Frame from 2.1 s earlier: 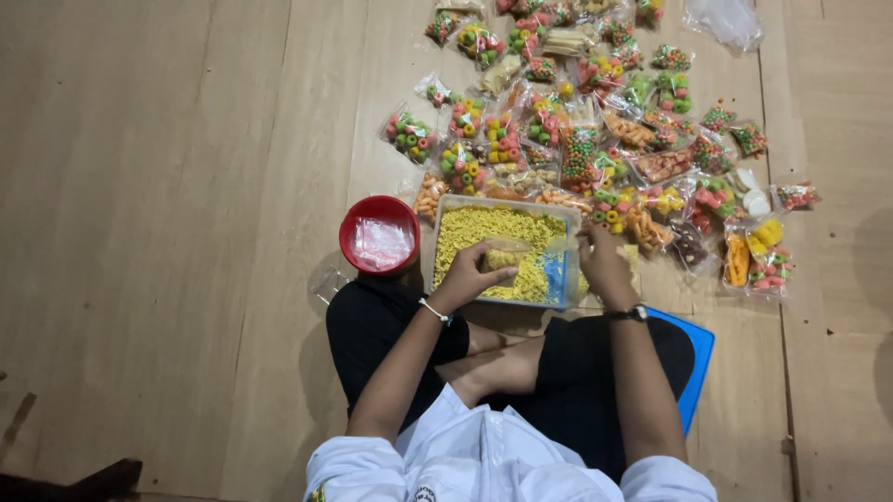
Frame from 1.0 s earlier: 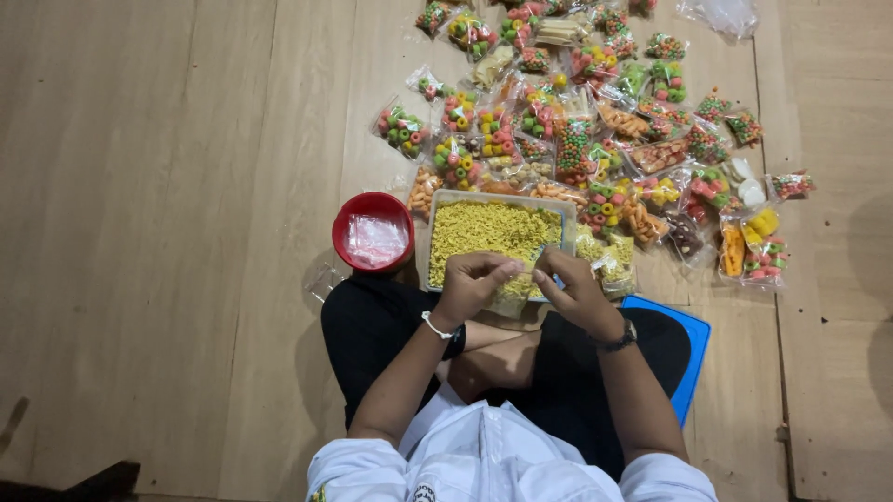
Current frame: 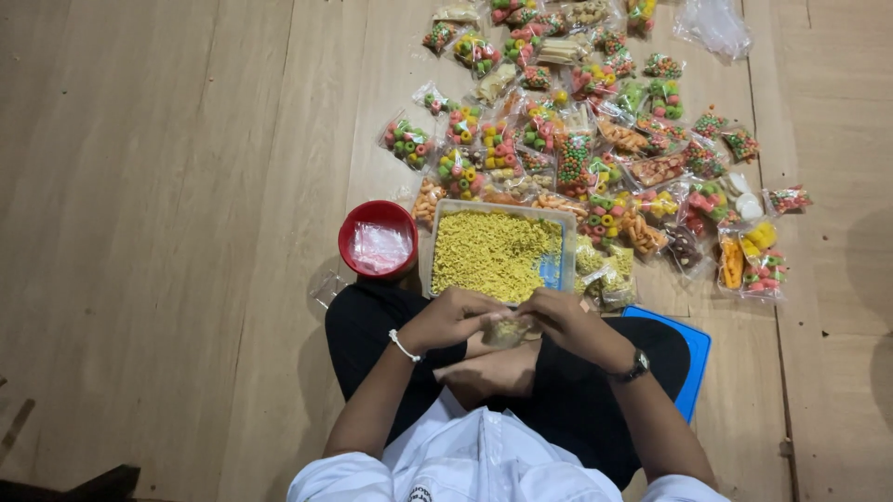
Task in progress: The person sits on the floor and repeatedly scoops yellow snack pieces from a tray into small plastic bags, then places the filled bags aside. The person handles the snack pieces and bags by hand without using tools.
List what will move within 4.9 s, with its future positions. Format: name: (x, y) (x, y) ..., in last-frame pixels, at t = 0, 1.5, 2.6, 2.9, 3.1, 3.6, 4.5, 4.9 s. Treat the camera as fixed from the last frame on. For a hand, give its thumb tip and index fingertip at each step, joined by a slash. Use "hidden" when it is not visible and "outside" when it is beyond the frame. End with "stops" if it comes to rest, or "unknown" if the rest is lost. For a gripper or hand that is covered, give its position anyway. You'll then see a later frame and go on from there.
small clear bag of yellow snacks: (508, 329) (642, 246) (624, 260) stops
small clear plastic bag: hidden hidden (396, 226) (482, 276) (479, 275) (523, 301) (494, 281) (499, 307)
left hand: (499, 316)/(508, 316) (378, 258)/(374, 241) (389, 245)/(385, 230) (472, 279)/(475, 261) (481, 291)/(485, 275) (513, 303)/(509, 301) (513, 313)/(501, 313) (504, 332)/(513, 287)
right hand: (525, 317)/(518, 317) (652, 251)/(657, 252) (599, 264)/(602, 261) (488, 300)/(499, 279) (500, 292)/(501, 288) (506, 310)/(515, 311) (510, 309)/(508, 289) (508, 324)/(509, 297)

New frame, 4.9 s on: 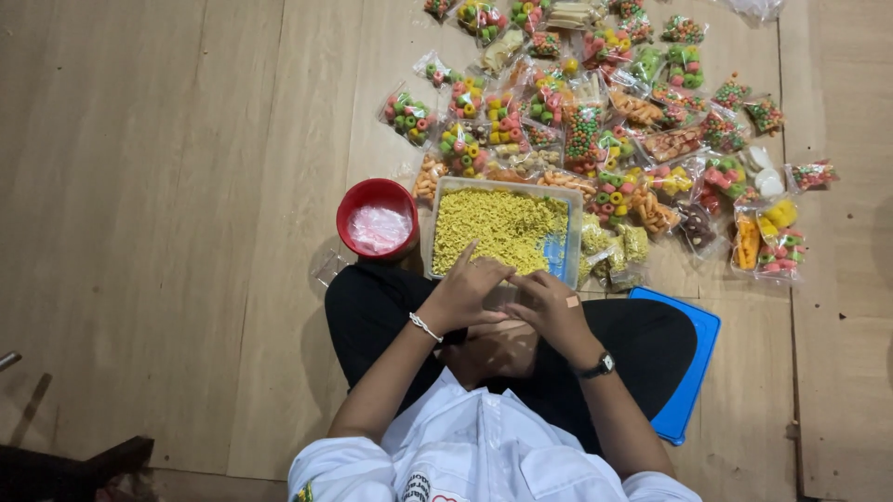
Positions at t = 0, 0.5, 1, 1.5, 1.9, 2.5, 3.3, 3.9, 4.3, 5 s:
small clear plastic bag: (501, 290) (483, 275) (475, 270) (475, 269) (476, 266) (492, 253) (484, 236) (483, 236) (493, 246) (512, 249)
clear plastic spoon: hidden hidden hidden (559, 238) (535, 247) (536, 248) (557, 240) (532, 244) (543, 235) (519, 244)
left hand: (505, 316)/(515, 270) (500, 295)/(490, 261) (491, 295)/(481, 257) (488, 294)/(480, 256) (491, 295)/(480, 250) (503, 270)/(497, 229) (498, 251)/(488, 218) (499, 250)/(490, 216) (507, 261)/(499, 225) (524, 264)/(518, 230)
right hand: (510, 308)/(511, 280) (553, 241)/(548, 238) (556, 232)/(553, 235) (572, 234)/(558, 232) (535, 261)/(528, 259) (557, 243)/(552, 247) (569, 229)/(567, 229) (562, 236)/(558, 241) (566, 223)/(565, 226) (527, 243)/(523, 244)

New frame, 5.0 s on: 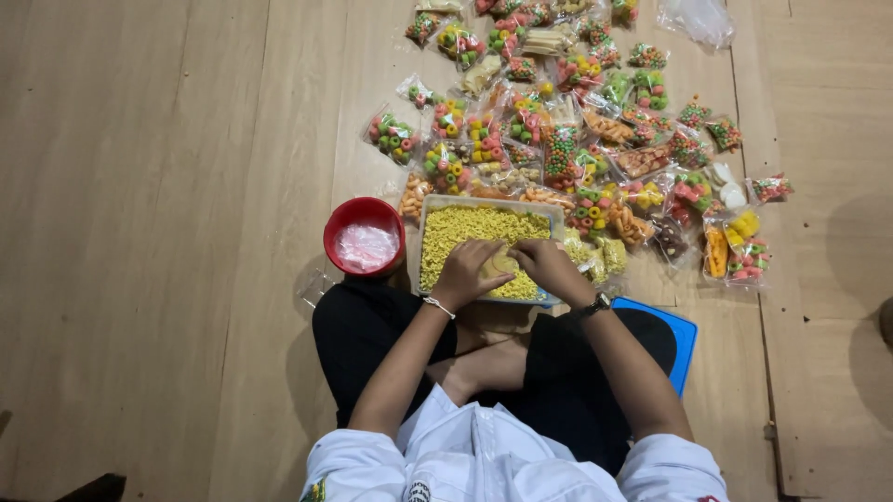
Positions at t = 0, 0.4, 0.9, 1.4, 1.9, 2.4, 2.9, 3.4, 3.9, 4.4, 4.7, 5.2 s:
small clear plastic bag: (500, 262) (496, 259) (466, 249) (467, 252) (481, 261) (495, 256) (456, 256) (472, 250) (479, 259) (498, 260) (506, 276) (503, 298)
clear plastic spoon: (507, 258) (504, 255) (535, 237) (517, 259) (533, 250) (507, 250) (526, 233) (513, 260) (528, 249) (508, 252) (516, 262) (519, 272)
left hand: (512, 277)/(505, 244) (512, 276)/(498, 235) (480, 262)/(462, 229) (482, 267)/(466, 230) (491, 276)/(486, 240) (511, 272)/(501, 235) (447, 225)/(468, 223) (489, 251)/(481, 228) (490, 272)/(482, 237) (512, 276)/(503, 242) (519, 303)/(516, 261) (494, 314)/(518, 272)
right hand: (514, 256)/(510, 257) (508, 250)/(503, 249) (552, 232)/(549, 231) (531, 251)/(528, 256) (565, 241)/(562, 243) (525, 244)/(517, 242) (549, 229)/(548, 228) (522, 261)/(518, 261) (557, 239)/(553, 242) (524, 248)/(516, 248) (535, 258)/(521, 256) (532, 270)/(528, 268)

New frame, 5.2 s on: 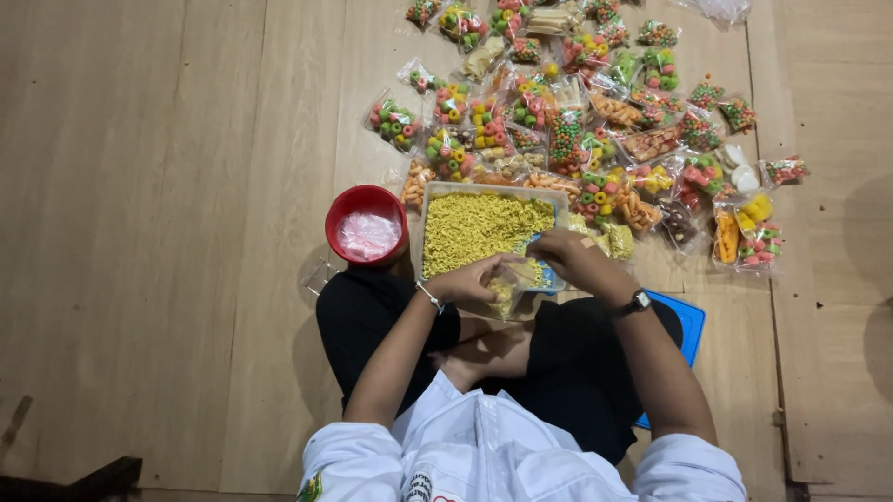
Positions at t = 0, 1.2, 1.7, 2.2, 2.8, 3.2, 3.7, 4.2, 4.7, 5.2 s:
small clear plastic bag: (507, 286) (503, 267) (478, 256) (472, 251) (488, 256) (490, 251) (501, 262) (479, 257) (470, 250) (483, 254)
clear plastic spoon: (522, 259) (516, 250) (543, 230) (518, 250) (531, 228) (507, 237) (512, 243) (540, 224) (517, 246) (535, 236)
left hand: (497, 302)/(522, 259) (507, 287)/(509, 264) (488, 270)/(484, 251) (481, 262)/(477, 242) (494, 273)/(493, 251) (501, 274)/(499, 247) (511, 288)/(506, 263) (487, 278)/(480, 256) (477, 262)/(465, 238) (488, 278)/(482, 248)
right hand: (535, 258)/(531, 255) (536, 248)/(530, 249) (566, 239)/(557, 237) (540, 244)/(537, 248) (563, 215)/(557, 217) (529, 235)/(522, 235) (529, 235)/(524, 233) (559, 216)/(556, 217) (531, 238)/(531, 239) (570, 220)/(565, 226)

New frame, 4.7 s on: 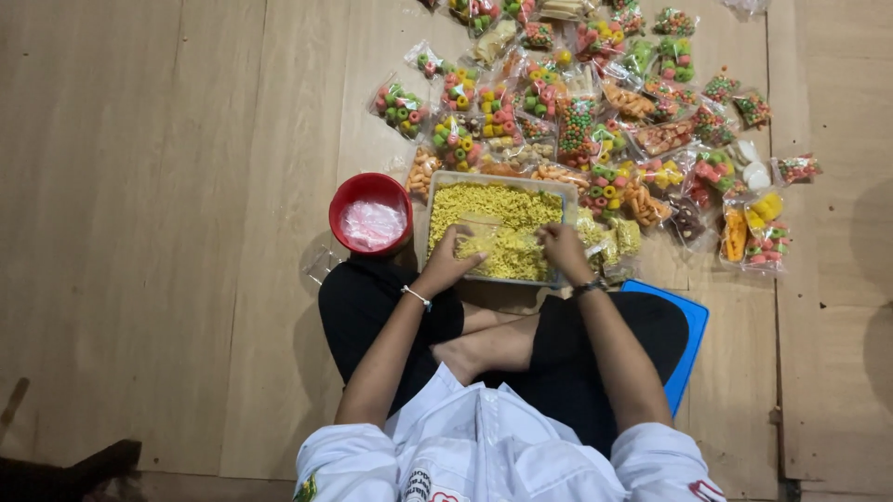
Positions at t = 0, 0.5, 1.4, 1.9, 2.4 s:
small clear plastic bag: (476, 243) (490, 247) (499, 244) (502, 247) (509, 253)
clear plastic spoon: (523, 240) (543, 231) (515, 228) (517, 230) (522, 238)
left hand: (482, 255)/(471, 231) (493, 272)/(488, 242) (506, 269)/(504, 245) (510, 275)/(508, 251) (518, 274)/(520, 251)
right hand: (538, 232)/(537, 233) (579, 216)/(574, 222) (536, 222)/(531, 222) (535, 225)/(534, 225) (536, 233)/(534, 237)

